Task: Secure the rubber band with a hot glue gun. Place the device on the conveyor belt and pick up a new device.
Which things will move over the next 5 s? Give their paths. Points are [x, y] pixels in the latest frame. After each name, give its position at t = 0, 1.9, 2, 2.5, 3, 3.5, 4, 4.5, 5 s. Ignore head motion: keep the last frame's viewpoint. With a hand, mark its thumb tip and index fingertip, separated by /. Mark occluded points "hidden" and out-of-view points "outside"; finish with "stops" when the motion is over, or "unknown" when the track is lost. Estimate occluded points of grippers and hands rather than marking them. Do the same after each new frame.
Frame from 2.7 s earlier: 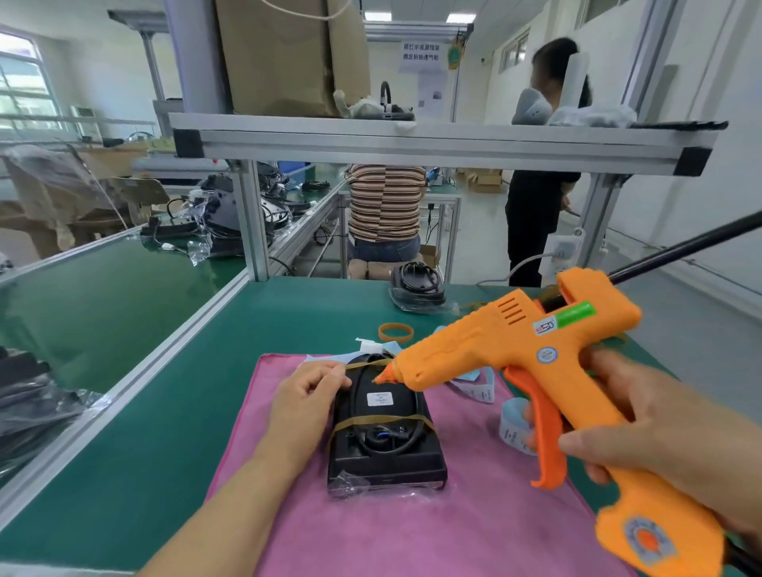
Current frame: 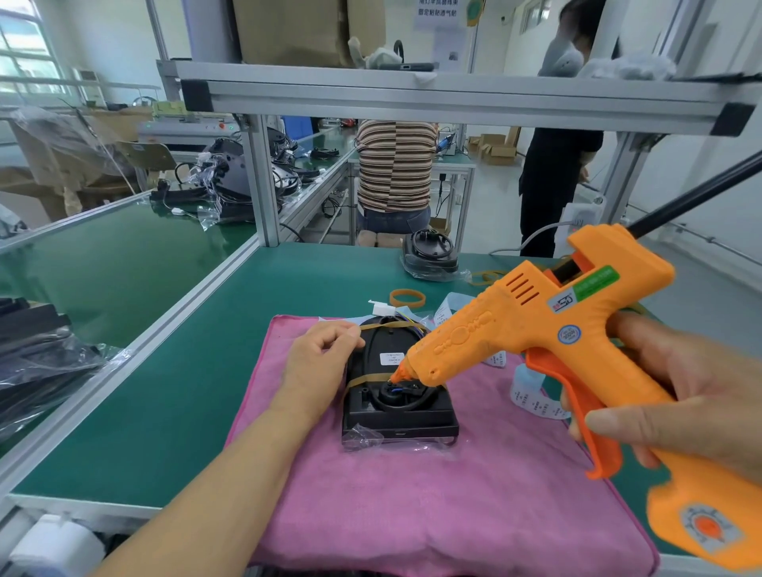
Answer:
orange hot glue gun: hidden hidden hidden hidden [601, 361] [579, 368] [610, 319] stops
black device bound with rubber bands: [398, 383] [398, 383] [398, 383] [398, 383] [398, 383] [398, 383] [395, 385] [329, 307] outside

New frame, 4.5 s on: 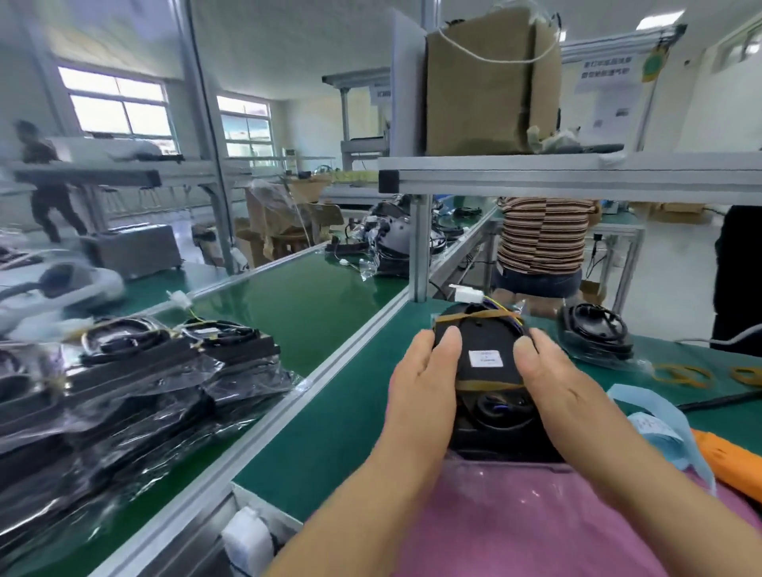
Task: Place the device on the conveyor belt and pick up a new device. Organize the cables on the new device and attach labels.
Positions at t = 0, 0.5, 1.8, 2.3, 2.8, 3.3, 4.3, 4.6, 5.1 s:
black device bound with rubber bands: [492, 385] [207, 271] [243, 342] stops
black device with looped cable: [594, 332] [594, 332] [594, 332] [594, 332] [594, 332] [592, 330] [578, 262] [574, 365] [572, 463]
left hand: [462, 329]/[470, 351] [102, 187]/[142, 209] unknown
right hand: [514, 329]/[494, 336] [193, 199]/[222, 211] [153, 268]/[154, 313] [437, 349]/[418, 364] [619, 318]/[610, 330] [623, 311]/[621, 318] [599, 264]/[624, 243] [617, 341]/[582, 332] [577, 468]/[591, 423]

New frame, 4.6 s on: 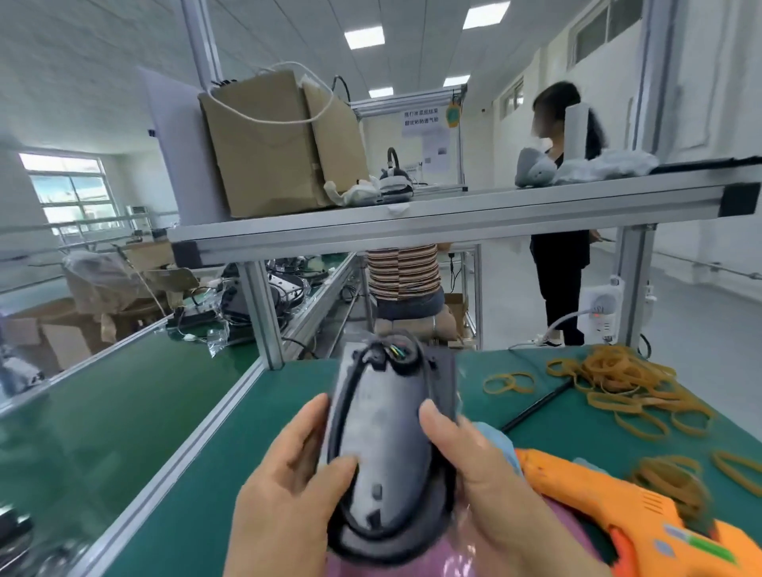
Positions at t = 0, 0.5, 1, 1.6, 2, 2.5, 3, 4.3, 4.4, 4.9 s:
black device with looped cable: [391, 446] [411, 568] [428, 550] [409, 554] [393, 557] outside outside outside outside outside
left hand: [369, 485]/[337, 402] [307, 563]/[338, 542] outside unknown
right hand: [407, 424]/[397, 400] outside/[418, 511] [444, 523]/[424, 486] unknown

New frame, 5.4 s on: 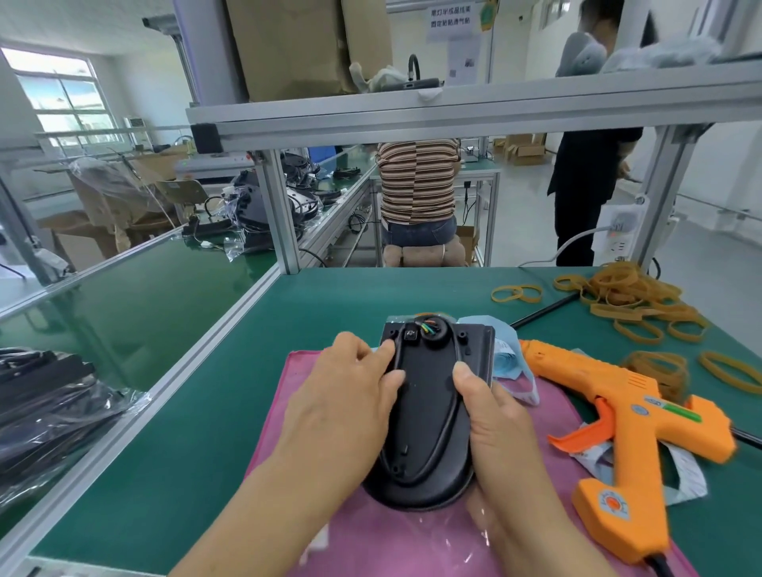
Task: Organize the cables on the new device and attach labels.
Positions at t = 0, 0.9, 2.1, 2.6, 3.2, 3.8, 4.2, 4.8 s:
black device with looped cable: [429, 412] [380, 458] [408, 428] stops
light blue label strip: [506, 358] [506, 358] [481, 339] [490, 325] [500, 297] [474, 313] [471, 308] [472, 331]
left hand: [398, 365]/[403, 342] [411, 418]/[456, 431] [450, 333]/[465, 333] [507, 364]/[520, 367] [469, 338]/[483, 348] [458, 303]/[461, 286] [459, 297]/[468, 277] [406, 290]/[417, 292]
right hand: [451, 366]/[432, 360] [405, 450]/[401, 386] [490, 322]/[481, 327] [523, 302]/[524, 297] [490, 318]/[486, 313] [470, 336]/[469, 310] [479, 324]/[481, 309] [506, 328]/[532, 304]

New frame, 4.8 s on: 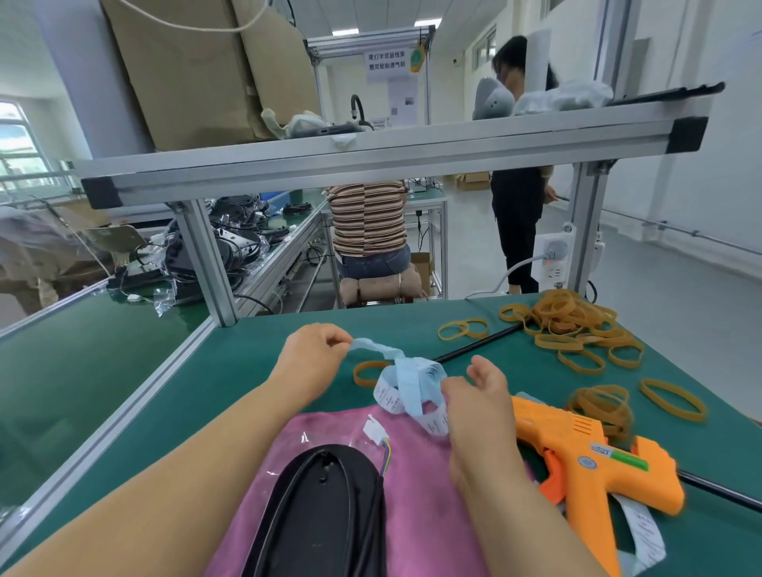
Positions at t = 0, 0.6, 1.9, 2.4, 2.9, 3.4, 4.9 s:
light blue label strip: [411, 385] [408, 389] [387, 379] [398, 388] [403, 397] [403, 396] [409, 379]
left hand: [341, 341]/[353, 343] [398, 359]/[394, 353] [386, 356]/[367, 369] [389, 369]/[396, 361] [396, 386]/[401, 368] [395, 383]/[395, 385] [317, 487]/[306, 467]
right hand: [445, 378]/[472, 347] [424, 401]/[423, 363] [390, 374]/[372, 379] [389, 393]/[376, 376] [405, 372]/[389, 373] [415, 368]/[403, 375] [356, 466]/[345, 456]

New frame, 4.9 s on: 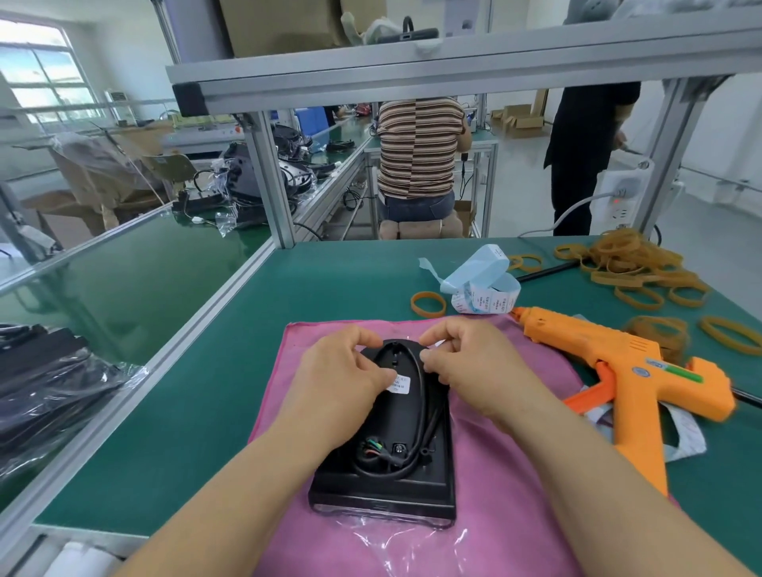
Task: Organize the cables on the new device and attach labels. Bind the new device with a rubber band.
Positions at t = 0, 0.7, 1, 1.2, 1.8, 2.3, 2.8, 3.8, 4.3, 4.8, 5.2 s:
tan rubber band: [429, 303] [429, 303] [429, 303] [429, 303] [429, 303] [429, 303] [432, 306] [410, 300] [422, 327] [415, 325] [327, 305]
tan rubber band: [429, 307] [429, 307] [429, 307] [429, 307] [429, 307] [429, 307] [432, 309] [415, 299] [426, 324] [438, 323] [501, 338]
left hand: [391, 368]/[383, 349] [394, 375]/[376, 337] [415, 369]/[376, 354] [417, 383]/[376, 358] [408, 389]/[382, 361] [389, 360]/[368, 356] [428, 300]/[428, 310] [405, 315]/[405, 316] [430, 330]/[422, 341] [406, 308]/[407, 326] [310, 298]/[330, 288]
right hand: [425, 355]/[416, 346] [400, 378]/[409, 346] [401, 378]/[408, 333] [405, 385]/[407, 335] [452, 361]/[461, 384] [428, 355]/[430, 350] [432, 340]/[438, 339] [418, 307]/[418, 324] [429, 324]/[417, 337] [448, 313]/[432, 326] [493, 337]/[499, 337]

